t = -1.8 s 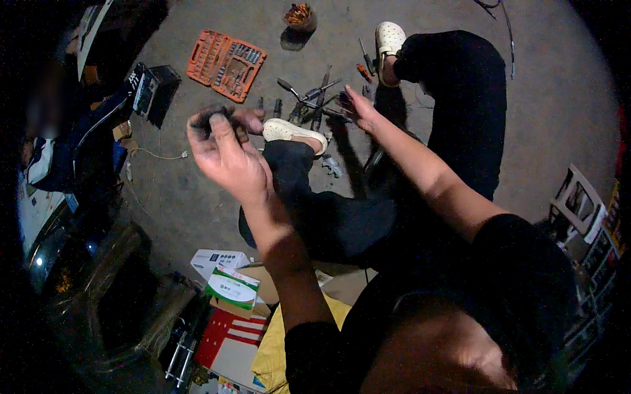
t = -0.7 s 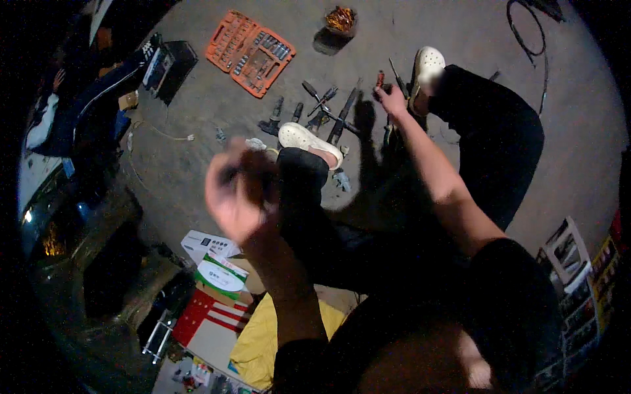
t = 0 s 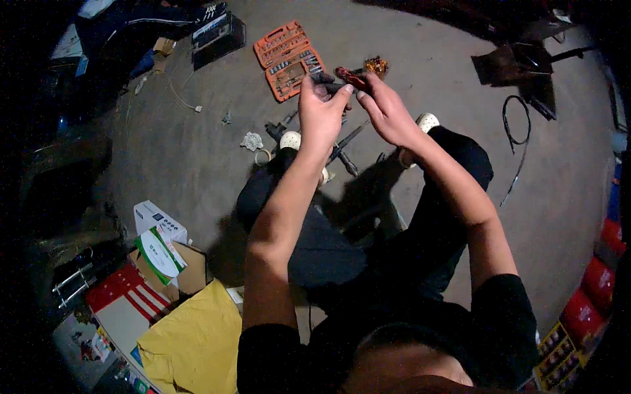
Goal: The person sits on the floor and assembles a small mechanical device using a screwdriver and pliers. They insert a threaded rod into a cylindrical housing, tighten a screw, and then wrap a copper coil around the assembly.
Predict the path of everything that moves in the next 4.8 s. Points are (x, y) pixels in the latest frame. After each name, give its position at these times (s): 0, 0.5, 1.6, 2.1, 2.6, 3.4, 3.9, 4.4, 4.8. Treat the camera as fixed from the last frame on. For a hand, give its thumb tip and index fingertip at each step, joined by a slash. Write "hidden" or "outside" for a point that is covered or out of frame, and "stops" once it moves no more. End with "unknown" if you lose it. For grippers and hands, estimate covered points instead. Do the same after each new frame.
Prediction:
copper wire coil bundle: (351, 78) (337, 81) (360, 117) (361, 135) (372, 148) (390, 144) (372, 137) (369, 126) (371, 127)
left hand: (348, 84)/(331, 76) (344, 89)/(332, 76) (349, 122)/(349, 119) (353, 131)/(350, 128) (354, 131)/(353, 131) (357, 117)/(356, 118) stops
right hand: (361, 93)/(363, 83) (353, 84)/(356, 83) (362, 103)/(360, 123) (361, 120)/(370, 133) (370, 130)/(380, 138) (380, 116)/(387, 133) (372, 121)/(382, 125) (371, 114)/(379, 115) (377, 109)/(389, 115)

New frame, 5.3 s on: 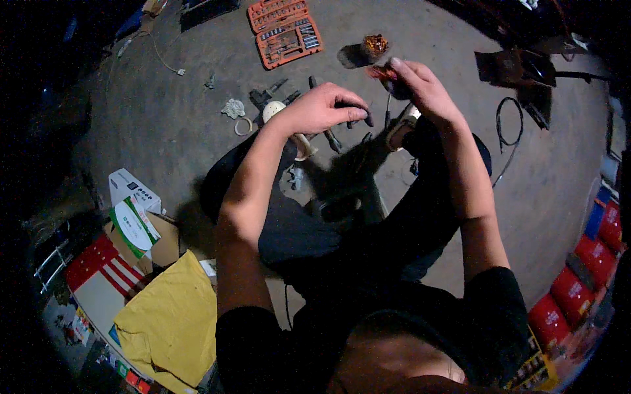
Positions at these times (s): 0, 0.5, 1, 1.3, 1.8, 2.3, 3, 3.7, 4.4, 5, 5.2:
copper wire coil bundle: (385, 74) (396, 135) (384, 92) (382, 129) (397, 106) (419, 133) (367, 198) (413, 194) (418, 135) (385, 153) (416, 136)
left hand: (361, 110)/(360, 106) (362, 100)/(361, 100) (364, 96)/(360, 94) (356, 91)/(352, 89) (374, 115)/(372, 113) (384, 158)/(384, 150) (370, 158)/(372, 153) (365, 158)/(366, 153) (372, 165)/(369, 157) (371, 159)/(373, 149) (378, 158)/(381, 149)
right hand: (391, 72)/(388, 88) (395, 104)/(391, 117) (381, 87)/(385, 100) (387, 101)/(395, 115) (397, 108)/(400, 118) (426, 140)/(417, 145) (380, 185)/(378, 188) (412, 174)/(398, 183) (423, 139)/(402, 149) (391, 155)/(395, 157) (441, 141)/(410, 146)

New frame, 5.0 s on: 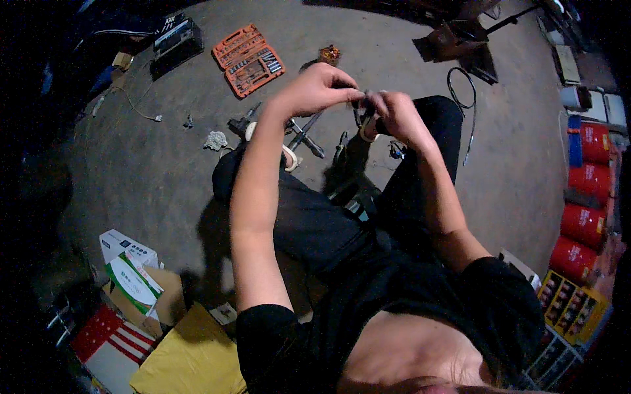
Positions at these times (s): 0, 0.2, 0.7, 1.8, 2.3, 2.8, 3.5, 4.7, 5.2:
copper wire coil bundle: (367, 100) (385, 73) (377, 74) (366, 104) (380, 78) (357, 128) (375, 98) (370, 82) (364, 78)
left hand: (359, 99)/(357, 97) (364, 97)/(363, 96) (365, 97)/(363, 98) (355, 98)/(350, 101) (358, 96)/(355, 101) (355, 96)/(350, 97) (355, 89)/(355, 95) (360, 86)/(360, 77) (352, 83)/(350, 73)
right hand: (372, 96)/(376, 105) (403, 68)/(384, 83) (385, 82)/(381, 90) (374, 108)/(377, 115) (391, 85)/(382, 100) (374, 115)/(373, 119) (386, 97)/(378, 110) (379, 90)/(373, 100) (377, 74)/(366, 96)

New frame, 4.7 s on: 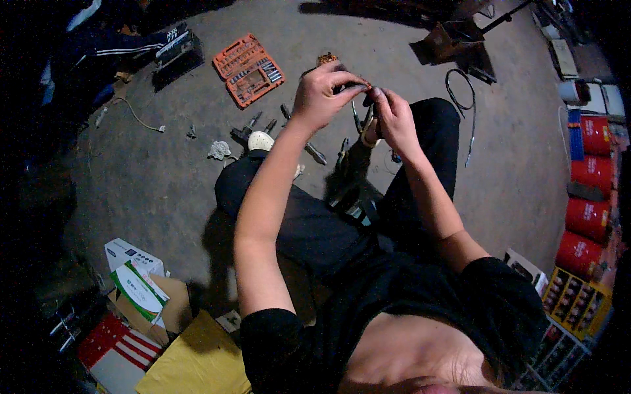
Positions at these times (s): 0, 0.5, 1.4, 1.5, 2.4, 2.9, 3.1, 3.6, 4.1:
copper wire coil bundle: (366, 86) (358, 82) (314, 101) (311, 132) hidden hidden hidden hidden hidden
cylindrical motor armature with shaft: (307, 121) (307, 121) (307, 121) (307, 121) (307, 121) (307, 121) (307, 121) (307, 121) (305, 71)
left hand: (356, 90)/(356, 81) (347, 87)/(345, 77) (291, 78)/(289, 63) (250, 46)/(251, 36) (360, 26)/(368, 26) (321, 131)/(315, 129) (308, 134)/(302, 126) (310, 126)/(304, 119) (313, 71)/(305, 70)
right hand: (374, 92)/(369, 103) (370, 77)/(361, 99) (323, 107)/(314, 126) (314, 130)/(304, 147) (308, 185)/(300, 197) (295, 174)/(293, 187) (293, 164)/(292, 177) (292, 159)/(292, 172) (293, 171)/(285, 181)

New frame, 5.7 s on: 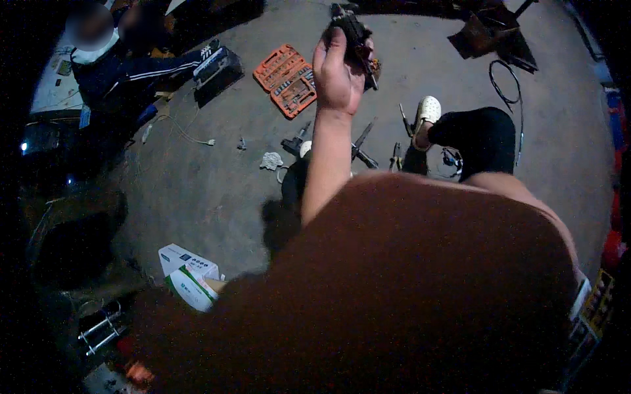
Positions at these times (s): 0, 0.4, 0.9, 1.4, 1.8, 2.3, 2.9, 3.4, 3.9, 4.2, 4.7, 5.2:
copper wire coil bundle: hidden (423, 53) (399, 53) (405, 57) (442, 40) (426, 50) (404, 89) (389, 108) (389, 124) (391, 119) (385, 126) (395, 111)
cylindrical motor armature with shaft: (348, 32) (344, 63) (359, 64) (335, 62) (348, 75) (340, 147) (357, 140) (351, 147) (370, 159) (345, 147) (375, 153) (375, 153)
left hand: (334, 28)/(350, 18) (340, 71)/(343, 51) (355, 77)/(350, 54) (313, 61)/(342, 50) (340, 71)/(354, 58) (366, 74)/(360, 57) (367, 61)/(359, 69) (368, 63)/(372, 63) (347, 55)/(356, 54) (353, 59)/(352, 59) (400, 88)/(395, 71) (425, 105)/(422, 102)
right hand: (308, 295)/(277, 256) (395, 70)/(396, 59) (384, 70)/(383, 67) (388, 70)/(383, 75) (428, 46)/(419, 53) (413, 59)/(404, 64) (391, 100)/(391, 104) (380, 119)/(380, 120) (382, 133)/(384, 133) (385, 129)/(387, 133) (375, 131)/(376, 130) (373, 131)/(372, 132)

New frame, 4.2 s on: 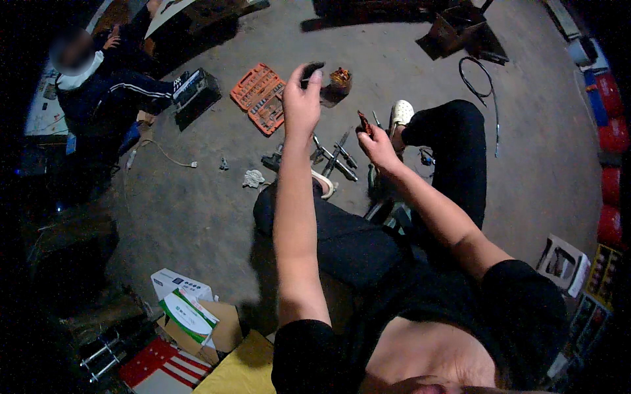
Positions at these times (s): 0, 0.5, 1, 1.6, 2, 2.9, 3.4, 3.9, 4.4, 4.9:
copper wire coil bundle: (365, 124) (359, 131) (366, 116) (377, 91) (379, 85) (389, 73) (386, 72) (373, 86) (375, 105) (367, 148)
cylindrical motor armature with shaft: (320, 154) (350, 157) stops
left hand: (322, 70)/(321, 69) (367, 92)/(362, 77) (391, 105)/(389, 103) (364, 100)/(362, 94) (356, 91)/(351, 85) (353, 91)/(348, 86) (350, 88)/(347, 88) (363, 94)/(363, 91) (367, 102)/(363, 97) (366, 118)/(364, 115)
right hand: (360, 135)/(362, 138) (350, 137)/(351, 136) (347, 137)/(347, 138) (372, 104)/(375, 100) (386, 96)/(379, 99) (399, 85)/(386, 87) (392, 85)/(384, 90) (387, 86)/(379, 104) (382, 102)/(384, 119) (376, 138)/(381, 147)

